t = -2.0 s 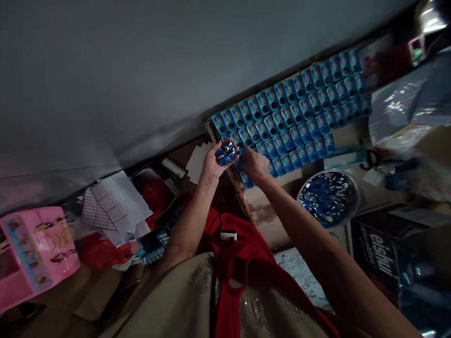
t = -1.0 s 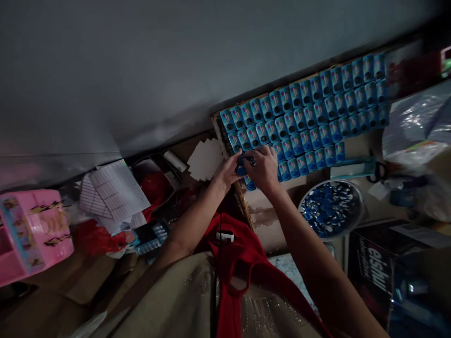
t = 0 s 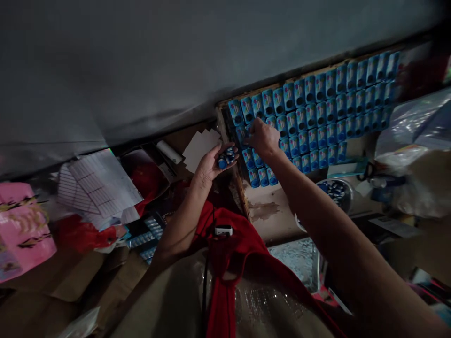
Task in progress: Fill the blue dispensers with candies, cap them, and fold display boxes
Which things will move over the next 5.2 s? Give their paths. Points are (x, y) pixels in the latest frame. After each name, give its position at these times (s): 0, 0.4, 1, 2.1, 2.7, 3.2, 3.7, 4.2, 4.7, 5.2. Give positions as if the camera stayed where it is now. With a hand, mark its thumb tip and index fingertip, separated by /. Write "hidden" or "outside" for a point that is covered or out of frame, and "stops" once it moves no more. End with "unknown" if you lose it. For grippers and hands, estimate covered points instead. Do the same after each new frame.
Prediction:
handful of blue and silver caps: (227, 158) (237, 158) (243, 155) (247, 154) (256, 152) (249, 144) (260, 154) (254, 145) (259, 154) (263, 146)
left hand: (222, 146)/(234, 146) (233, 144)/(245, 146) (242, 142)/(250, 142) (254, 143)/(257, 140) (266, 139)/(260, 142) (257, 133)/(257, 133) (269, 141)/(263, 143) (261, 131)/(260, 135) (270, 138)/(264, 142) (268, 131)/(269, 134)
right hand: (248, 141)/(250, 133) (239, 168)/(235, 166) (248, 164)/(239, 163) (263, 136)/(258, 152) (273, 134)/(271, 136) (264, 136)/(267, 131) (278, 141)/(275, 142) (273, 131)/(276, 128) (274, 142)/(270, 144) (281, 132)/(285, 127)

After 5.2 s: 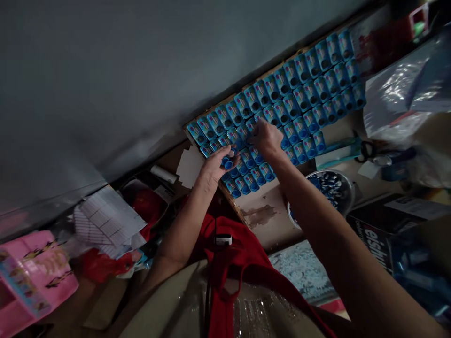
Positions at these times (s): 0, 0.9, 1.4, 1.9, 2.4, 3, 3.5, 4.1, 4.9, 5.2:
handful of blue and silver caps: (229, 161) (241, 159) (237, 154) (248, 161) (243, 150) (241, 149) (254, 142) (258, 132) (269, 125) (265, 129)
left hand: (230, 145)/(232, 147) (245, 149)/(247, 148) (241, 141)/(238, 141) (253, 151)/(249, 146) (246, 142)/(243, 139) (248, 138)/(248, 135) (261, 125)/(267, 128) (262, 138)/(267, 121) (270, 119)/(271, 114) (269, 126)/(272, 116)
right hand: (249, 139)/(251, 134) (258, 143)/(255, 140) (256, 124)/(260, 125) (256, 150)/(259, 149) (267, 132)/(266, 131) (262, 139)/(253, 130) (277, 122)/(273, 121) (271, 126)/(269, 125) (281, 116)/(281, 111) (281, 115)/(282, 109)

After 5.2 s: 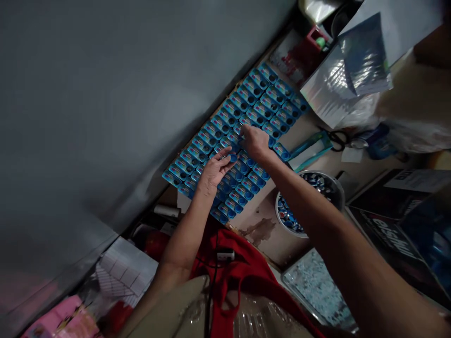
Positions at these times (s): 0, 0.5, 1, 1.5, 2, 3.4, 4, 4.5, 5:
handful of blue and silver caps: (227, 160) (228, 149) (232, 144) (230, 149) (230, 143) hidden hidden hidden hidden
left hand: (230, 156)/(229, 147) (238, 144)/(231, 140) (234, 138)/(227, 142) (240, 140)/(234, 147) (229, 136)/(235, 132) (229, 131)/(228, 127) (221, 131)/(218, 130) (219, 129)/(217, 133) (228, 140)/(223, 133)
right hand: (241, 139)/(241, 134) (247, 140)/(244, 138) (248, 131)/(246, 126) (243, 151)/(234, 144) (251, 112)/(257, 117) (226, 129)/(226, 126) (239, 108)/(238, 107) (228, 111)/(226, 110) (231, 117)/(231, 117)

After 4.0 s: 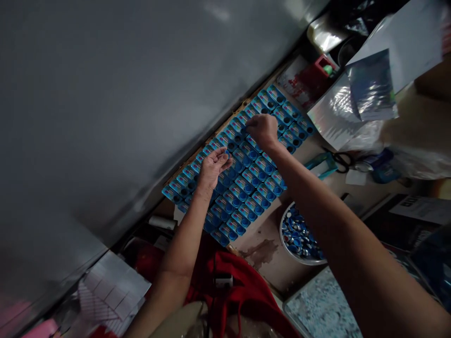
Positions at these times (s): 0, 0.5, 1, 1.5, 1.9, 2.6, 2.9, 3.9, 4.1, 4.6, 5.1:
handful of blue and silver caps: hidden hidden hidden hidden hidden hidden (304, 224) (250, 204) (223, 192) (221, 188) (224, 194)
left hand: (230, 153)/(227, 150) (228, 151)/(225, 154) (237, 162)/(232, 153) (245, 168)/(236, 151) (300, 212)/(302, 208) unknown
right hand: (248, 129)/(247, 128) (237, 132)/(235, 131) (240, 137)/(240, 137) (242, 141)/(243, 137) (334, 215)/(328, 210) (311, 215)/(303, 214) (328, 231)/(322, 230) (250, 155)/(248, 153) (234, 146)/(231, 144) (226, 156)/(232, 159) (230, 161)/(230, 157)

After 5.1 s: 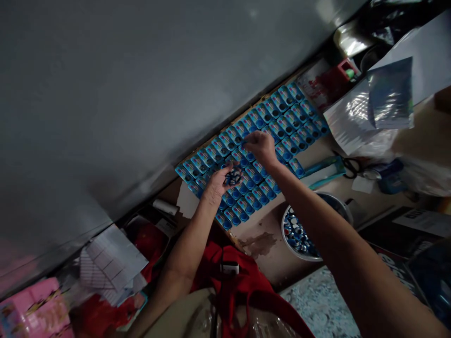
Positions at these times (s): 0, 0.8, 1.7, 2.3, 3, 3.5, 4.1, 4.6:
handful of blue and silver caps: (233, 177) (238, 186) (225, 172) (222, 177) (214, 178) (216, 178) (213, 181) (220, 190)
left hand: (234, 163)/(237, 164) (248, 176)/(246, 179) (223, 166)/(226, 162) (219, 169)/(223, 166) (211, 169)/(211, 167) (211, 170)/(213, 169) (210, 172)/(212, 174) (220, 179)/(218, 180)
right hand: (243, 147)/(243, 143) (236, 175)/(226, 177) (231, 154)/(234, 155) (238, 171)/(236, 166) (228, 152)/(226, 143) (225, 174)/(223, 172) (220, 157)/(222, 152) (220, 186)/(223, 181)

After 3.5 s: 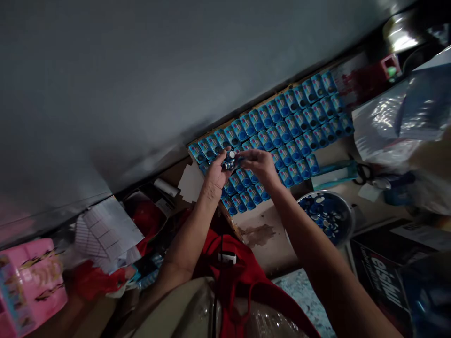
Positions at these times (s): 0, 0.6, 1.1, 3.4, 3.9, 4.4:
handful of blue and silver caps: (230, 160) (227, 162) (232, 173) (217, 176) (211, 175) (209, 171)
left hand: (226, 151)/(228, 149) (225, 153)/(227, 154) (234, 161)/(231, 162) (218, 164)/(223, 163) (210, 161)/(213, 165) (209, 161)/(211, 162)
right hand: (241, 157)/(238, 155) (236, 140)/(238, 135) (236, 167)/(238, 164) (221, 145)/(220, 147) (223, 147)/(220, 148) (220, 160)/(220, 157)

